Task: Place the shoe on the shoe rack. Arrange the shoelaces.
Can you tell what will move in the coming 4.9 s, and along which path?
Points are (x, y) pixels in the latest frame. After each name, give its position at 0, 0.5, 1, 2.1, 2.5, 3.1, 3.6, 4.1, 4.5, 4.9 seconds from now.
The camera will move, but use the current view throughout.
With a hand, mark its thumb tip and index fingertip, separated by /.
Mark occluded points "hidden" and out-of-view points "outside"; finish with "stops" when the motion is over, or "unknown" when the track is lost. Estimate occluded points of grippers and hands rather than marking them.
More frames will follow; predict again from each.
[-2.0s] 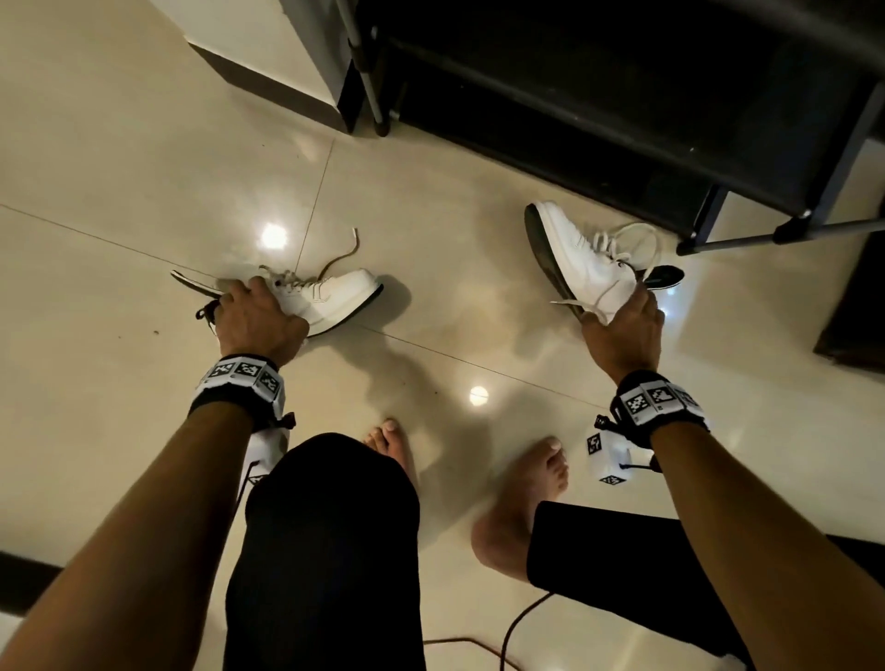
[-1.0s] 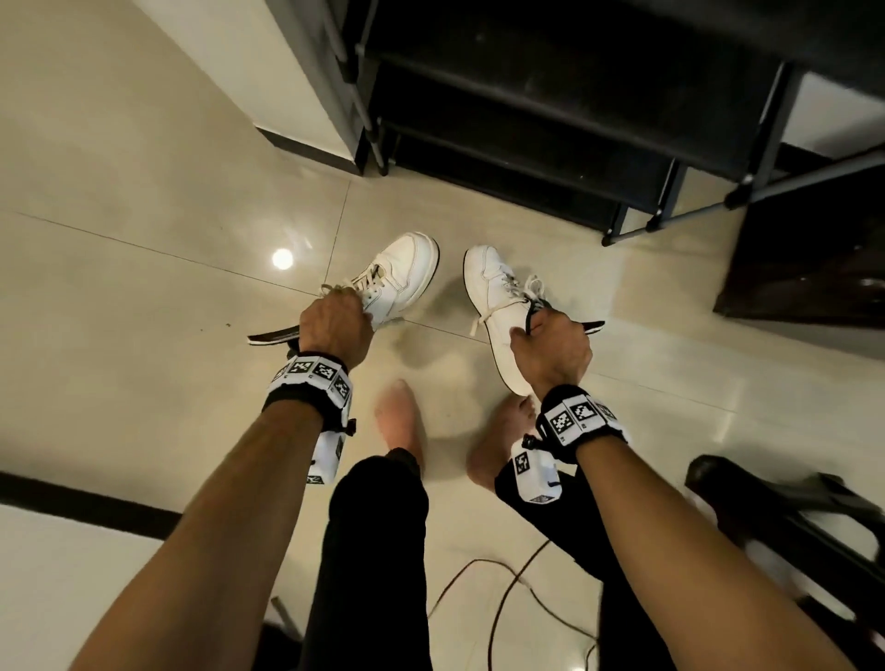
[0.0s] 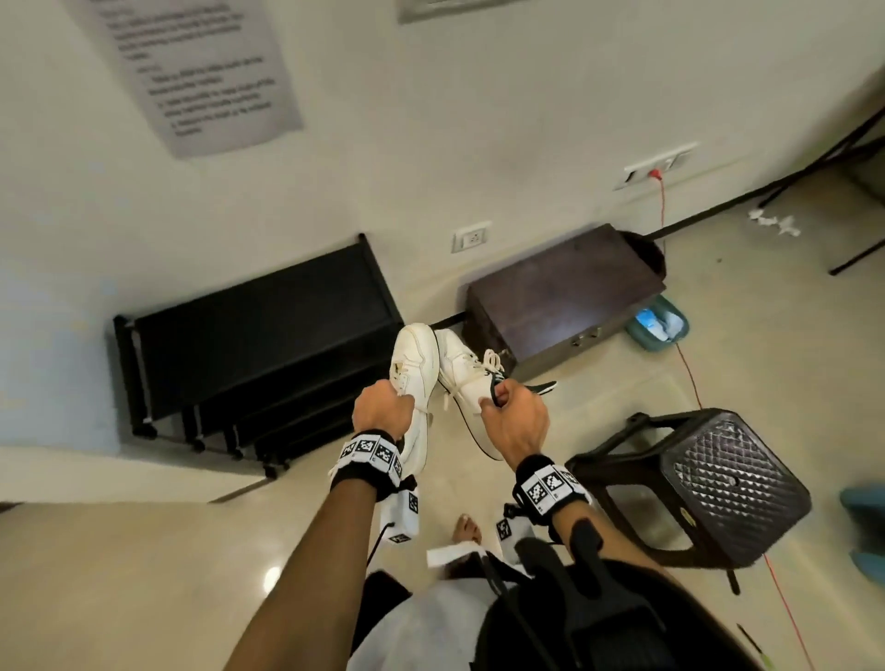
white sneaker: (412, 380) (519, 292) (550, 246) (544, 276) (522, 287) (534, 288) stops
white sneaker: (470, 385) (578, 315) (607, 249) (600, 247) (583, 262) (592, 266) (597, 275) (597, 275) (599, 272) (596, 280)
dark green insole: hidden hidden hidden (571, 299) (547, 307) (557, 298) stops
dark green insole: (539, 389) (655, 330) (677, 249) (638, 240) (616, 269) (611, 274) (611, 274) (611, 274) (611, 274) (607, 288)
left hand: (402, 404)/(394, 412) (522, 295)/(510, 299) (559, 245)/(547, 248) (577, 273)/(567, 275) (552, 282)/(545, 282) (583, 298)/(568, 286) (619, 302)/(616, 303) (632, 301)/(631, 305) (625, 305)/(616, 282) (620, 311)/(610, 304)
right hand: (476, 403)/(486, 405) (591, 321)/(597, 323) (619, 253)/(625, 258) (613, 258)/(618, 256) (593, 286)/(596, 285) (606, 291)/(599, 283) (642, 293)/(637, 292) (656, 289)/(652, 290) (631, 289)/(621, 275) (625, 307)/(613, 301)

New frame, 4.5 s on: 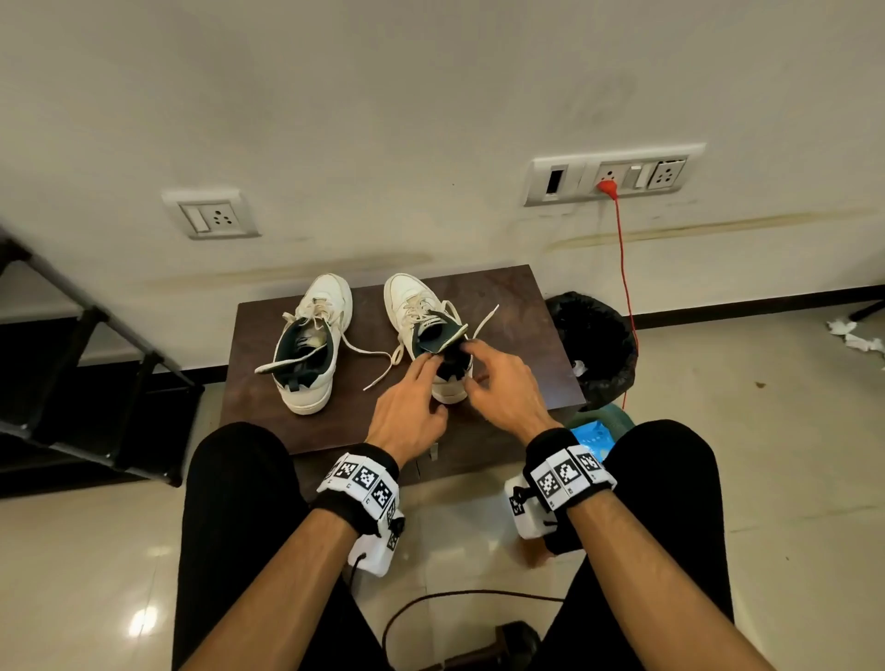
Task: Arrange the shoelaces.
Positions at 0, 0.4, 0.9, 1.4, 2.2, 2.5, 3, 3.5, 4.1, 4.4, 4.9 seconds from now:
white sneaker: (427, 333) (421, 346) (413, 372) (421, 372) (423, 373) (424, 372) (427, 371) (428, 377) (421, 369) (418, 365) (416, 360)
dark green insole: (441, 336) (426, 366) (413, 396) (421, 387) (422, 397) (434, 404) (433, 399) (431, 398) (426, 397) (419, 399) (414, 392)
left hand: (442, 413)/(443, 360) (431, 420)/(425, 402) (382, 412)/(395, 411) (418, 403)/(399, 389) (399, 393)/(402, 390) (423, 403)/(418, 395) (423, 385)/(419, 373) (423, 374)/(420, 371) (412, 366)/(410, 365) (403, 373)/(405, 360) (402, 350)/(406, 347)
right hand: (466, 382)/(456, 347) (446, 417)/(426, 396) (427, 410)/(420, 378) (427, 397)/(434, 394) (424, 413)/(429, 401) (438, 418)/(436, 405) (434, 417)/(429, 405) (434, 414)/(432, 404) (425, 414)/(425, 407) (415, 423)/(428, 395) (471, 412)/(473, 404)

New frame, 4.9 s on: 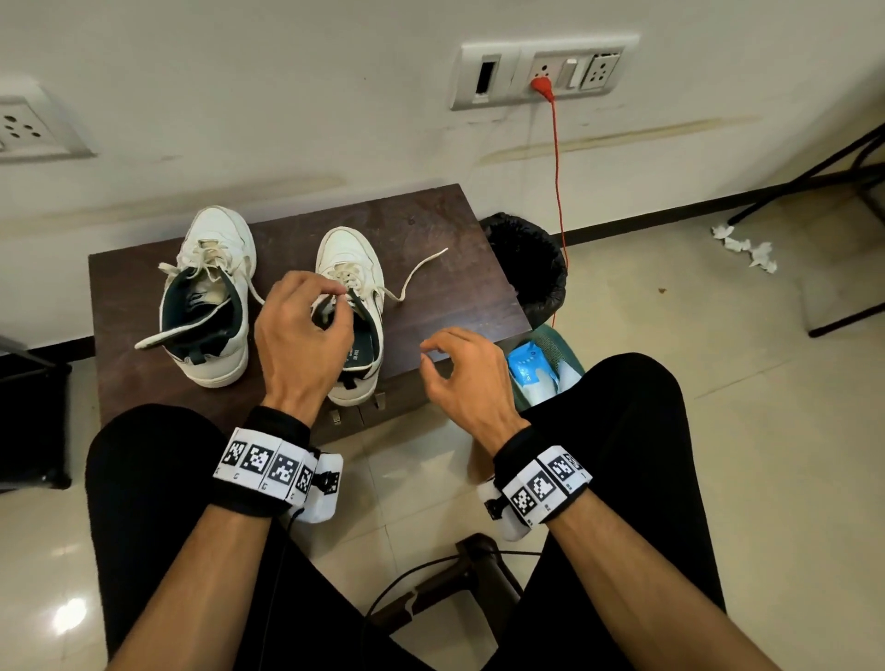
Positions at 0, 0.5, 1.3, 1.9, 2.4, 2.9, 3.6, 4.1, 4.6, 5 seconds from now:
white sneaker: (353, 309) (370, 316) (359, 319) (353, 320) (348, 318) (354, 322) (353, 320) (351, 318) (351, 318) (350, 311)
dark green insole: (358, 346) (358, 346) (359, 350) (369, 353) (359, 354) (359, 363) (359, 360) (355, 371) (350, 369) (361, 338)
left hand: (334, 298)/(337, 294) (475, 351)/(470, 353) (334, 363)/(348, 354) (346, 340)/(344, 308) (343, 319)/(342, 313) (354, 320)/(346, 318) (355, 314)/(346, 310) (342, 311)/(346, 309) (347, 311)/(343, 306) (345, 304)/(339, 297)
right hand: (423, 359)/(423, 349) (484, 324)/(480, 324) (380, 382)/(380, 346) (398, 382)/(401, 367) (380, 373)/(367, 363) (391, 388)/(358, 363) (378, 371)/(364, 368) (370, 359)/(367, 356) (368, 379)/(372, 384) (363, 395)/(373, 382)

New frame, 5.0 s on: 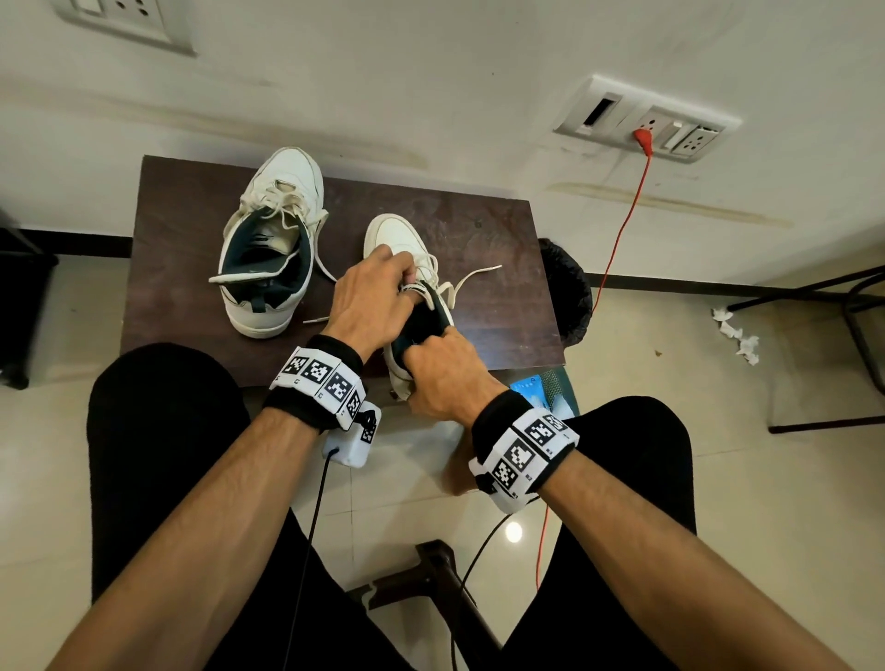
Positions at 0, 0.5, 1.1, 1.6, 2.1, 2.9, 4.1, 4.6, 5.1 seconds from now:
white sneaker: (272, 241) (272, 241) (273, 234) (290, 251) (303, 254) (315, 279) (308, 282) stops
white sneaker: (409, 299) (425, 285) stops
dark green insole: (254, 271) (254, 271) (262, 284) (297, 300) (320, 306) (324, 331) (313, 333) (307, 329) (305, 333)
left hand: (413, 292)/(409, 284) (388, 287)/(394, 280) (200, 256)/(230, 256) (282, 293)/(272, 285) (296, 282)/(294, 240) (322, 268)/(311, 276) (324, 257)/(309, 264) stops
right hand: (407, 388)/(417, 377) (405, 351)/(415, 344) (272, 315)/(271, 283) (298, 319)/(307, 303) (343, 339)/(325, 336) (342, 345)/(325, 344) (340, 339)/(332, 342) (327, 327)/(329, 320) (328, 335)/(330, 331)

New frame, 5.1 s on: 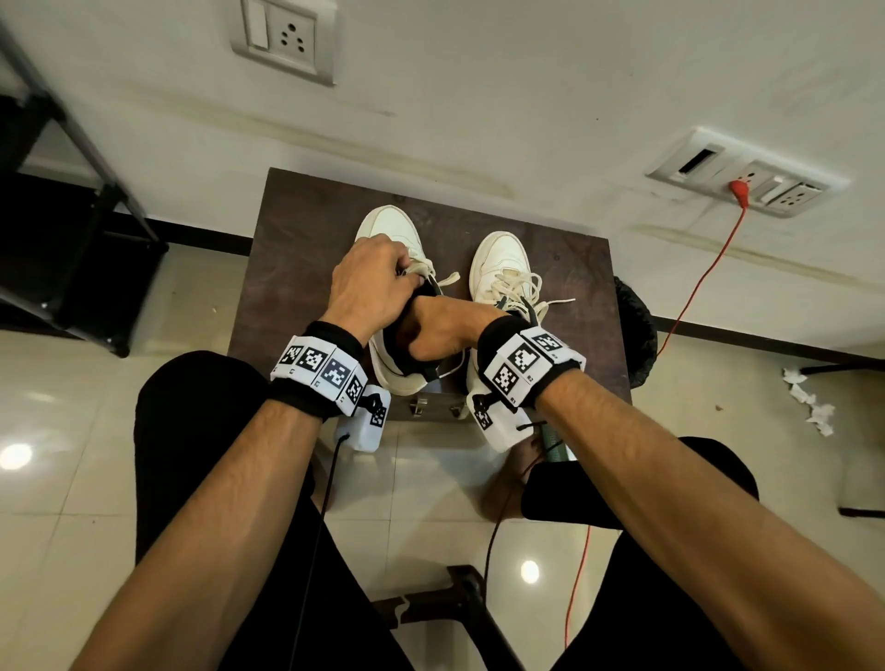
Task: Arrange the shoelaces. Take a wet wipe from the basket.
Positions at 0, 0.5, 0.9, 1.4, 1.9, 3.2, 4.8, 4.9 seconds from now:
white sneaker: (401, 291) (401, 291) (405, 290) (416, 274) (420, 275) hidden hidden hidden
dark green insole: (398, 343) (403, 341) (402, 338) (403, 326) (415, 313) hidden hidden hidden
white wet wipe: hidden hidden hidden hidden hidden (622, 464) (575, 447) (573, 445)
left hand: (421, 274)/(407, 275) (417, 271)/(404, 273) (418, 271)/(406, 273) (425, 256)/(416, 252) (514, 313)/(511, 313) (643, 417)/(649, 416) unknown
right hand: (417, 348)/(419, 344) (429, 386)/(439, 371) (426, 384)/(426, 372) (413, 367)/(412, 353) (520, 351)/(514, 351) (637, 485)/(628, 476) (575, 452)/(572, 458) (573, 451)/(571, 456)

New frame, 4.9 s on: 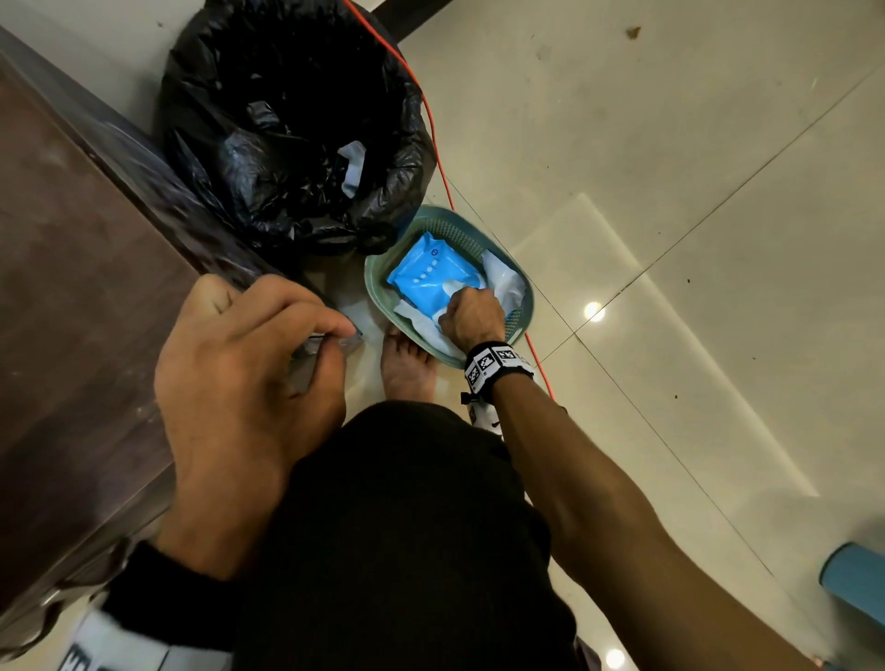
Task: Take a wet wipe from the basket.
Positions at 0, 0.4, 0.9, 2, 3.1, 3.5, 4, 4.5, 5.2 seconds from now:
white wet wipe: (448, 302) (449, 298) (461, 299) (463, 341) (470, 339) stops
left hand: (297, 325)/(311, 330) (339, 328)/(349, 332) (340, 337)/(352, 338) (456, 400)/(461, 377) (467, 379)/(466, 359) (470, 372)/(465, 360) (457, 364)/(460, 360) (457, 368)/(463, 362) (464, 368)/(464, 364)
right hand: (451, 312)/(457, 315) (450, 315)/(459, 315) (459, 314)/(468, 317) (471, 344)/(469, 354) (476, 336)/(478, 345) (481, 335)/(481, 344) (476, 348)/(478, 348) (475, 364)/(471, 363) (495, 344)/(490, 345)

